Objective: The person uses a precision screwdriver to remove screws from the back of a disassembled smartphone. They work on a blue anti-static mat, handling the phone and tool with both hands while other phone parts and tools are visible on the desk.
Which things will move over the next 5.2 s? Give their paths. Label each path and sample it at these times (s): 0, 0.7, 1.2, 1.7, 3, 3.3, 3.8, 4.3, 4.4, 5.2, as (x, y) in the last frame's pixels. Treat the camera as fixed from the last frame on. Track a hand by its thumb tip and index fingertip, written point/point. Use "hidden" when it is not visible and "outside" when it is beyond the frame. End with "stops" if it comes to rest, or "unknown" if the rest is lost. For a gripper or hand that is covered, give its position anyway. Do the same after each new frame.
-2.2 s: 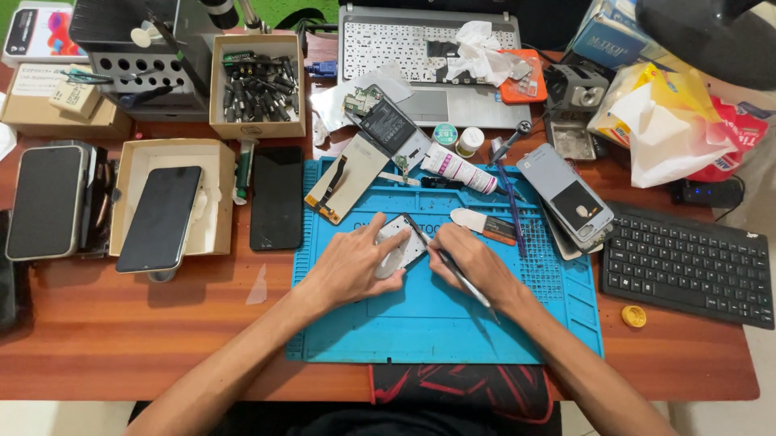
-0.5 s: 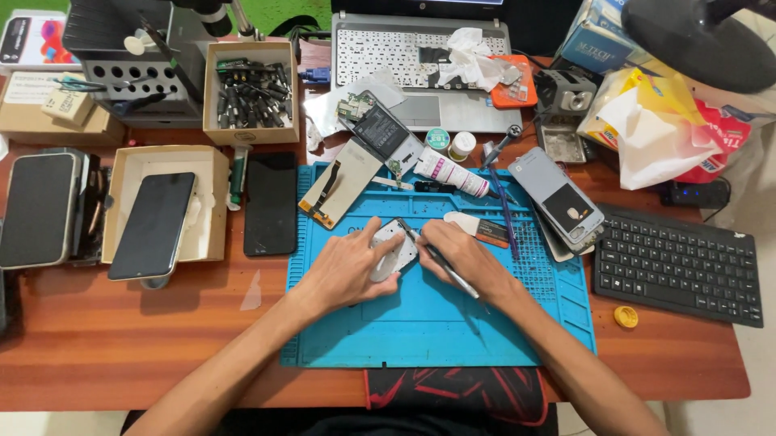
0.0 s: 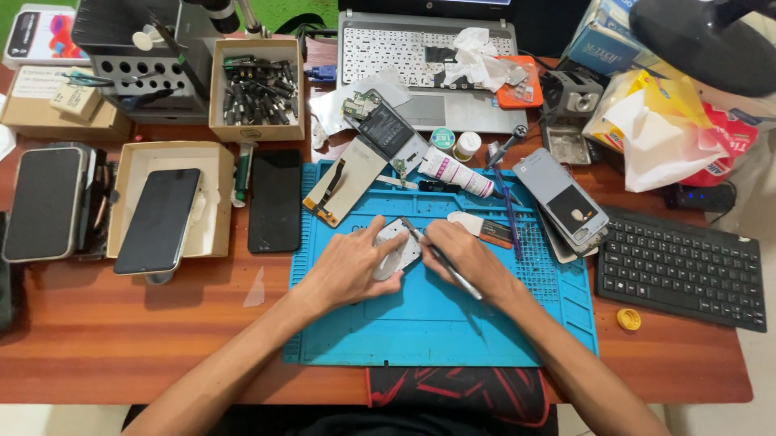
silver precision knife tool: (445, 263) (448, 259) (456, 265) (445, 261) (469, 264) (462, 271) (463, 271) (462, 271) stops
right hand: (416, 247)/(429, 253) (421, 245)/(428, 248) (426, 247)/(434, 249) (420, 244)/(425, 247) (436, 245)/(439, 241) (430, 250)/(435, 248) (429, 254)/(435, 250) (428, 256)/(437, 254) (422, 247)/(430, 247) (427, 247)/(437, 249)

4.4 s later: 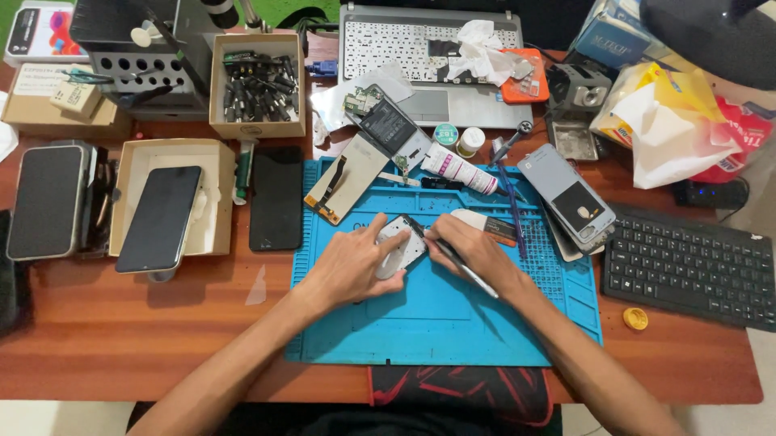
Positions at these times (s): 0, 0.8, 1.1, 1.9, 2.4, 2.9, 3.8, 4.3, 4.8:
disassembled phone frame with silver plate: (392, 248) (394, 250) (391, 249) (389, 250) (389, 250) (389, 251) (405, 263) stops
left hand: (402, 273)/(407, 233) (403, 274)/(407, 235) (404, 272)/(406, 234) (404, 274)/(407, 235) (403, 275)/(407, 235) (403, 276)/(406, 234) (410, 294)/(420, 252) (414, 291)/(420, 251) (415, 288)/(427, 247)
right hand: (424, 245)/(432, 245) (429, 244)/(440, 247) (424, 239)/(431, 239) (421, 239)/(427, 239) (420, 235)/(425, 237) (417, 234)/(421, 233) (428, 227)/(426, 228) (426, 227)/(434, 233) (430, 224)/(437, 226)

